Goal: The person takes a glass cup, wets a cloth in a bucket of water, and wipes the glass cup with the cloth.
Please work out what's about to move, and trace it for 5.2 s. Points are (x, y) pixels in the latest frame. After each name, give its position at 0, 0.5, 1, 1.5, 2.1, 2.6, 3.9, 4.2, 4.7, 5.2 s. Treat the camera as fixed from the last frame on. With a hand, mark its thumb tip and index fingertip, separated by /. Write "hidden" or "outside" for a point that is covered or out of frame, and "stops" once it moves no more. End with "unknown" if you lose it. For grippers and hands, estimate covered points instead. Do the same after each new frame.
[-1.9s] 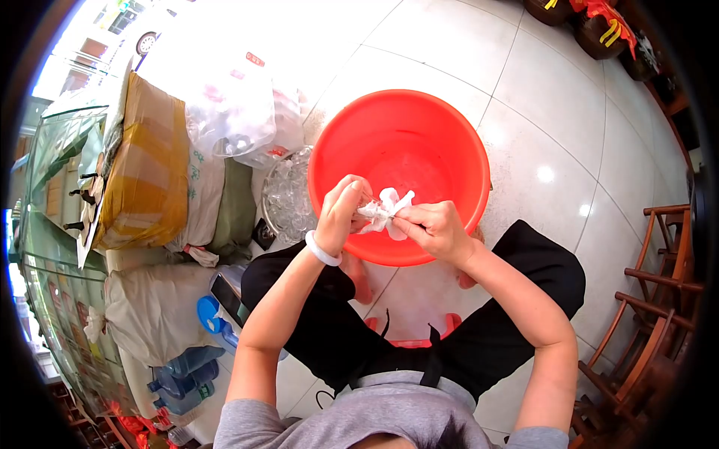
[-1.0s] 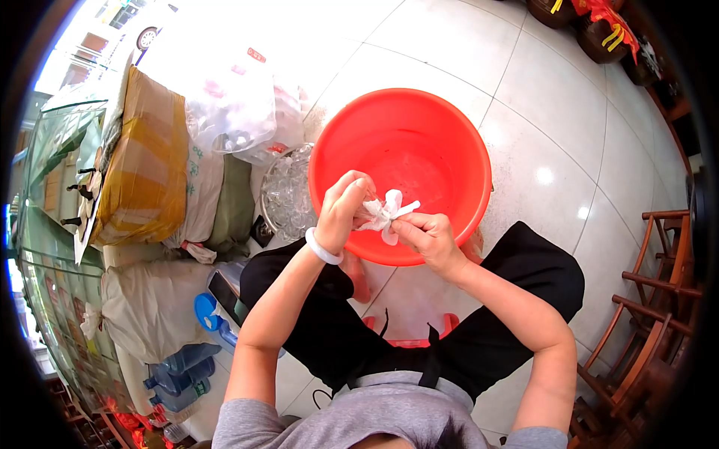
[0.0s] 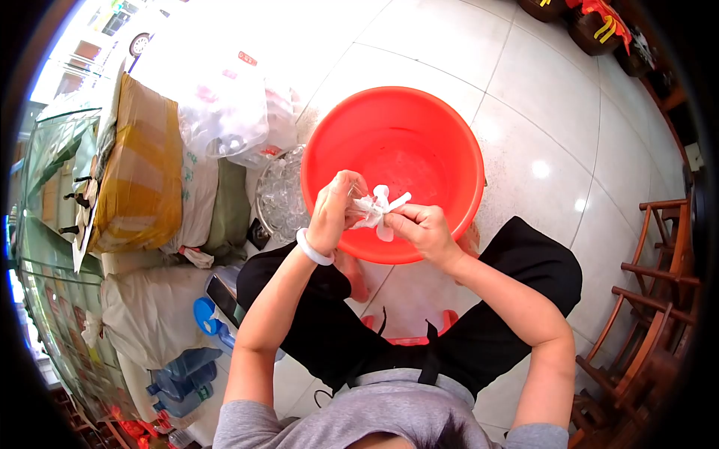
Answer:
small clear glass cup: (354, 203) (356, 196) (369, 198) (369, 202) (367, 203) (369, 195) (355, 204) stops
white cloth: (380, 210) (380, 200) (392, 199) (396, 199) (394, 200) (401, 201) (382, 214) stops
left hand: (340, 172)/(365, 193) (343, 177)/(366, 173) (352, 202)/(372, 181) (364, 201)/(378, 184) (359, 208)/(378, 186) (369, 209)/(373, 174) (357, 223)/(364, 185) stops
right hand: (389, 222)/(383, 218) (392, 207)/(392, 206) (408, 202)/(418, 208) (412, 206)/(421, 208) (411, 206)/(418, 208) (423, 201)/(431, 203) (396, 217)/(392, 217) (396, 222)/(393, 223) (390, 226)/(384, 224) (388, 226)/(384, 225)

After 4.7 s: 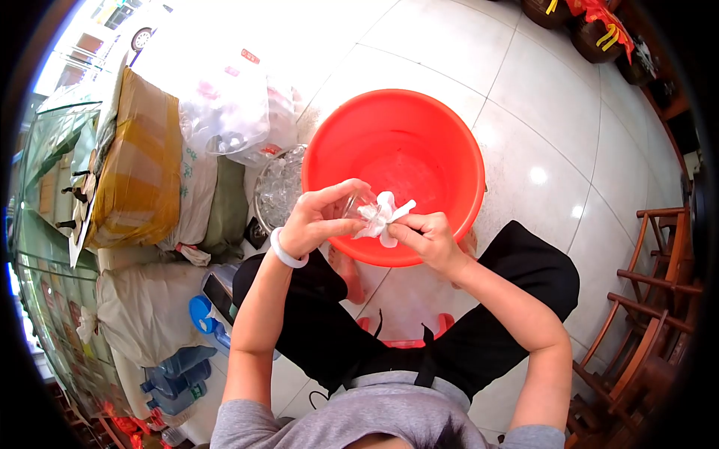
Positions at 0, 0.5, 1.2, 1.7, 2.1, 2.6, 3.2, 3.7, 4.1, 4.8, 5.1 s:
small clear glass cup: (357, 207) (356, 206) (363, 198) (357, 201) (350, 199) (350, 202) (353, 207) (349, 192) (350, 195) (370, 214) (362, 207)
white cloth: (383, 217) (383, 215) (394, 204) (387, 211) (375, 215) (377, 215) (380, 216) (387, 203) (385, 206) (388, 227) (384, 222)
thin metal tweezers: hidden hidden hidden (414, 217) hidden hidden hidden (403, 198) (404, 205) (407, 209) (408, 210)
left hand: (358, 229)/(369, 190) (359, 228)/(369, 190) (367, 214)/(371, 181) (360, 219)/(368, 179) (353, 218)/(359, 180) (350, 223)/(361, 182) (355, 224)/(363, 191) (349, 202)/(355, 173) (351, 206)/(356, 177) (373, 226)/(378, 194) (367, 225)/(374, 187)
right hand: (392, 229)/(386, 227) (390, 229)/(386, 229) (415, 214)/(419, 214) (406, 216)/(408, 216) (390, 224)/(386, 234) (389, 224)/(383, 223) (393, 220)/(396, 219) (430, 206)/(437, 209) (432, 211)/(436, 211) (410, 227)/(411, 225) (401, 220)/(393, 234)

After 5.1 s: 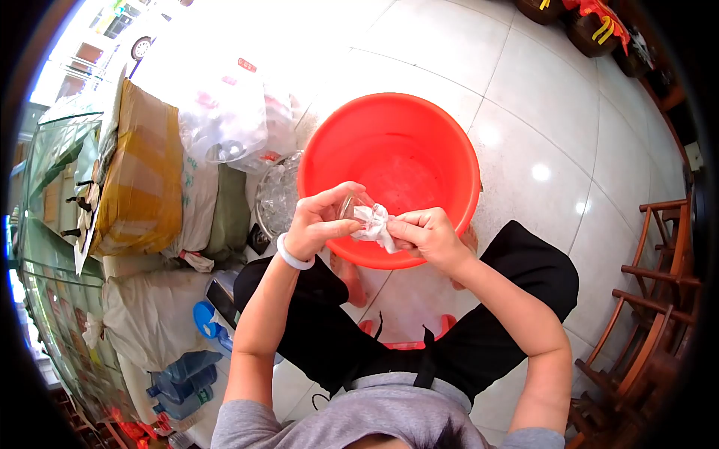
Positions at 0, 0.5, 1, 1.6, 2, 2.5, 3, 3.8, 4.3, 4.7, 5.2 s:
small clear glass cup: (353, 211) (348, 206) (342, 200) (344, 201) (353, 212) (356, 210) (343, 211) (360, 216) (347, 210) (343, 205) (342, 202)
white cloth: (374, 226) (376, 218) (370, 214) (369, 215) (378, 224) (373, 226) (367, 222) (379, 235) (366, 229) (360, 226) (357, 225)
thin metal tweezers: (398, 213) (400, 216) (406, 210) (401, 215) (399, 222) (389, 224) (384, 222) (396, 232) (383, 227) stops
left hand: (358, 229)/(364, 191) (352, 221)/(355, 188) (346, 214)/(349, 183) (348, 214)/(351, 183) (358, 221)/(361, 193) (354, 230)/(363, 191) (348, 228)/(352, 191) (363, 235)/(369, 197) (352, 232)/(356, 192) (349, 224)/(356, 187) (349, 221)/(353, 184)
right hand: (391, 223)/(384, 237) (412, 224)/(408, 213) (428, 216)/(431, 212) (421, 223)/(425, 218) (409, 227)/(412, 221) (397, 229)/(390, 233) (395, 233)/(395, 224) (401, 238)/(391, 240) (386, 235)/(378, 237) (382, 230)/(376, 247) (378, 228)/(374, 245)

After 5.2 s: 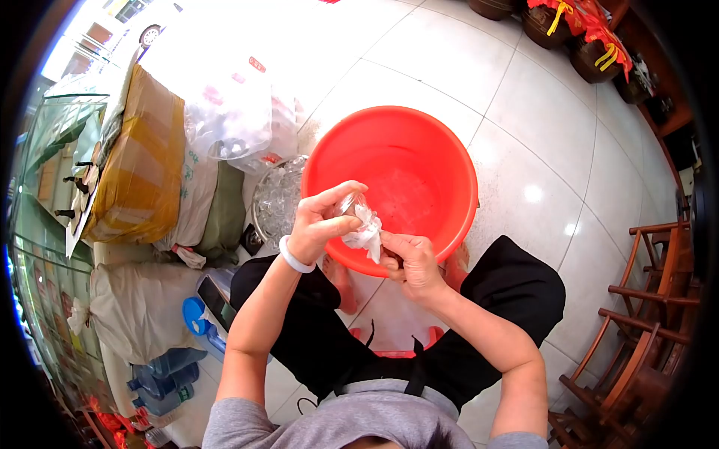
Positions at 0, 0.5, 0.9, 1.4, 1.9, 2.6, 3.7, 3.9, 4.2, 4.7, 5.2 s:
small clear glass cup: (352, 207) (352, 207) (358, 209) (353, 205) (355, 209) (354, 208) (348, 207) (358, 213) (366, 225) (349, 218) (347, 217)
white cloth: (364, 230) (370, 229) (375, 229) (368, 227) (364, 229) (383, 217) (376, 224) (382, 232) (381, 248) (364, 239) (364, 236)
thin metal tweezers: (386, 231) (388, 228) (395, 233) (384, 231) (387, 230) (390, 227) (398, 228) (402, 233) (399, 242) (383, 250) (383, 244)
left hand: (357, 225)/(363, 190) (357, 222)/(362, 191) (362, 224)/(366, 192) (357, 223)/(362, 186) (357, 225)/(364, 192) (362, 219)/(362, 195) (358, 213)/(356, 189) (372, 222)/(367, 198) (377, 236)/(371, 211) (367, 241)/(361, 204) (364, 238)/(358, 196)
right hand: (384, 234)/(378, 251) (389, 236)/(390, 234) (400, 241)/(398, 237) (391, 236)/(383, 244) (384, 234)/(375, 249) (400, 239)/(412, 246) (419, 239)/(427, 240) (415, 243)/(427, 247) (412, 248)/(422, 249) (387, 249)/(386, 269) (387, 244)/(382, 259)

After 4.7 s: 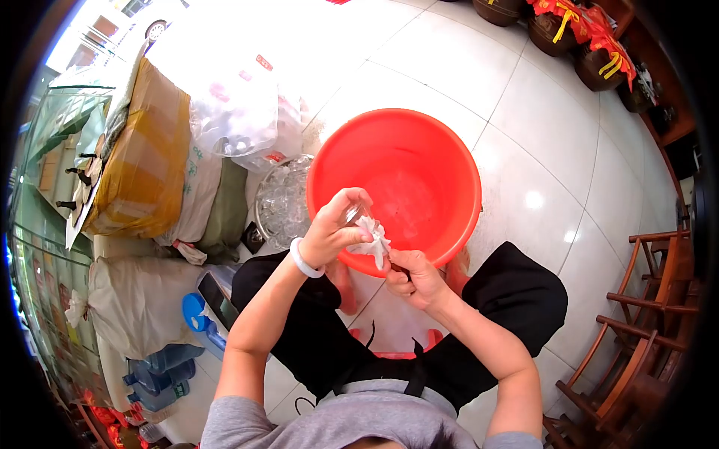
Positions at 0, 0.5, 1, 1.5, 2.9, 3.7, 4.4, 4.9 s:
small clear glass cup: (357, 218) (355, 217) (356, 214) (356, 217) (357, 219) (356, 219) (373, 221) (381, 230)
white cloth: (371, 239) (370, 236) (372, 234) (373, 234) (372, 235) (374, 235) (394, 234) (400, 236)
thin metal tweezers: (389, 250) (390, 245) (390, 239) (391, 233) (390, 239) (391, 239) (410, 230) (419, 239)
left hand: (374, 241)/(369, 204) (372, 238)/(366, 197) (373, 234)/(367, 198) (372, 237)/(365, 200) (377, 237)/(370, 207) (374, 239)/(367, 205) (366, 233)/(381, 206) (372, 232)/(391, 222)
right hand: (393, 249)/(391, 269) (393, 245)/(388, 259) (394, 240)/(388, 251) (391, 240)/(386, 240) (389, 246)/(381, 243) (387, 245)/(381, 247) (408, 237)/(417, 235) (414, 242)/(428, 245)

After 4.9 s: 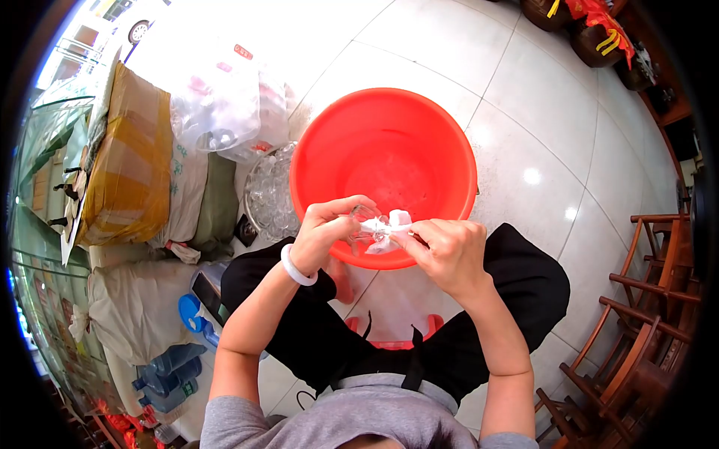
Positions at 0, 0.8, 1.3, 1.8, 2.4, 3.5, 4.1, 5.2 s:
small clear glass cup: (364, 223) (362, 224) (360, 217) (352, 213) (357, 219) (346, 208) (352, 214) (335, 192)
white cloth: (385, 230) (384, 225) (381, 229) (377, 229) (371, 231) (369, 229) (368, 235) (359, 208)
thin metal tweezers: (406, 232) (405, 231) (400, 228) (402, 229) hidden (397, 231) (388, 235) (396, 210)
left hand: (354, 226)/(375, 214) (354, 228)/(373, 211) (361, 240)/(371, 201) (360, 238)/(367, 199) (358, 240)/(366, 200) (346, 225)/(354, 188) (356, 233)/(363, 196) (336, 194)/(342, 175)
right hand: (401, 236)/(417, 239) (397, 237)/(406, 234) (400, 233)/(403, 233) (401, 236)/(405, 234) (386, 236)/(380, 246) (414, 240)/(426, 243) (393, 241)/(391, 247) (382, 216)/(392, 215)

